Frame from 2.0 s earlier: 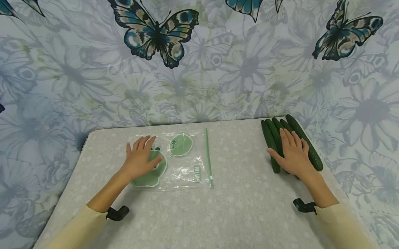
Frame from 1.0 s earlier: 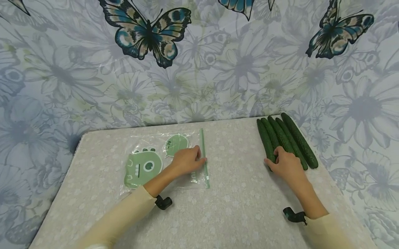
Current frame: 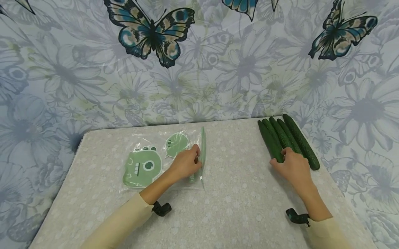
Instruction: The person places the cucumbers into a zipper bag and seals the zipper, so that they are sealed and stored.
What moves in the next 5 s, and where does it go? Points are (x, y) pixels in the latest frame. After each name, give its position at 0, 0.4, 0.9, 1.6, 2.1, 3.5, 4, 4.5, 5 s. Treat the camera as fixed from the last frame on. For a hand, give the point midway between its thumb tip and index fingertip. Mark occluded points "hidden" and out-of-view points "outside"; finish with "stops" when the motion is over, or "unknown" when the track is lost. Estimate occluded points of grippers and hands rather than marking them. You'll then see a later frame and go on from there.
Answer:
green cucumber: (270, 143) (275, 139) (280, 136) (263, 136) (242, 144) (202, 152) (193, 153) (189, 155) (185, 152)
left hand: (194, 159) (192, 162) (192, 161) (192, 160) (192, 160) (197, 157) (197, 150) (196, 150) (199, 148)
right hand: (272, 157) (281, 148) (291, 141) (282, 139) (263, 142) (221, 149) (212, 152) (208, 152) (205, 151)

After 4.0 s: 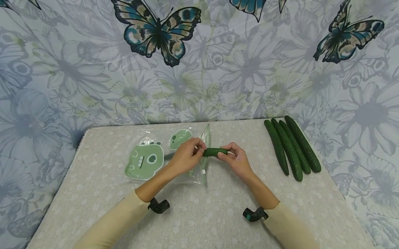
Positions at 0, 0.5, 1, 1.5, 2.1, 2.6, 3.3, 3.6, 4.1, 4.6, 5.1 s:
green cucumber: (195, 153) (192, 154) (188, 152) (182, 162) (180, 160) (173, 169) (172, 174) (172, 176) (173, 180) stops
right hand: (215, 152) (211, 152) (207, 150) (204, 159) (202, 155) (199, 166) (196, 171) (198, 172) (198, 169) (211, 164) (273, 157)

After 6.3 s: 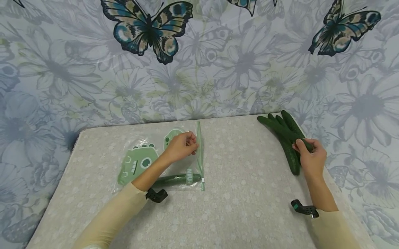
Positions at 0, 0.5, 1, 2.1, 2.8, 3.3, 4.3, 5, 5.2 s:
green cucumber: (286, 133) (275, 133) (259, 143) (228, 157) (202, 163) (188, 164) (175, 164) (171, 173) (172, 173)
right hand: (293, 140) (291, 142) (276, 147) (246, 154) (218, 157) (204, 156) (198, 154) (200, 168) (203, 163)

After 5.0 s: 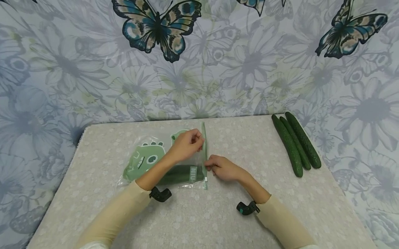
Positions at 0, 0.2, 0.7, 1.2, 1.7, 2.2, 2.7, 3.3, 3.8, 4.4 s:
green cucumber: (289, 145) (289, 145) (289, 145) (289, 145) (292, 145) (298, 141) (292, 142) (276, 145) (256, 148) (233, 150)
left hand: (198, 141) (196, 143) (194, 151) (195, 153) (197, 152) (201, 156) (194, 156) (191, 155) (192, 155) (196, 155)
right hand: (203, 167) (206, 162) (249, 155) (289, 158) (293, 168) (305, 156) (313, 152) (304, 153) (283, 151) (255, 149)

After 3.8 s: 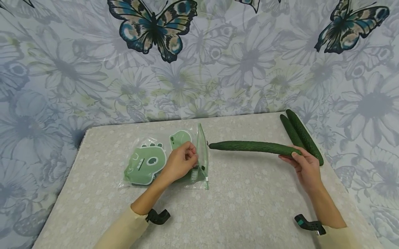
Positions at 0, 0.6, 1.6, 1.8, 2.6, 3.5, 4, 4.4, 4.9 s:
green cucumber: (256, 147) (232, 149) (192, 153) (191, 157) (180, 158) (176, 163) (175, 164) hidden hidden
left hand: (192, 155) (195, 155) (197, 155) (197, 154) (200, 154) (203, 158) stops
right hand: (284, 149) (255, 148) (213, 147) (212, 152) (205, 153) (203, 169) (249, 157) (293, 155) (302, 159)

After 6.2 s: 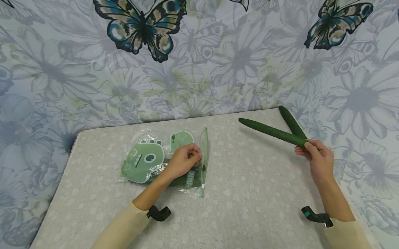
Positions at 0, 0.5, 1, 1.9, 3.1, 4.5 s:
green cucumber: (276, 133) (250, 145) (224, 151) (191, 153) (173, 158) (171, 159)
right hand: (297, 142) (275, 145) (249, 147) (217, 147) (202, 154) (199, 162)

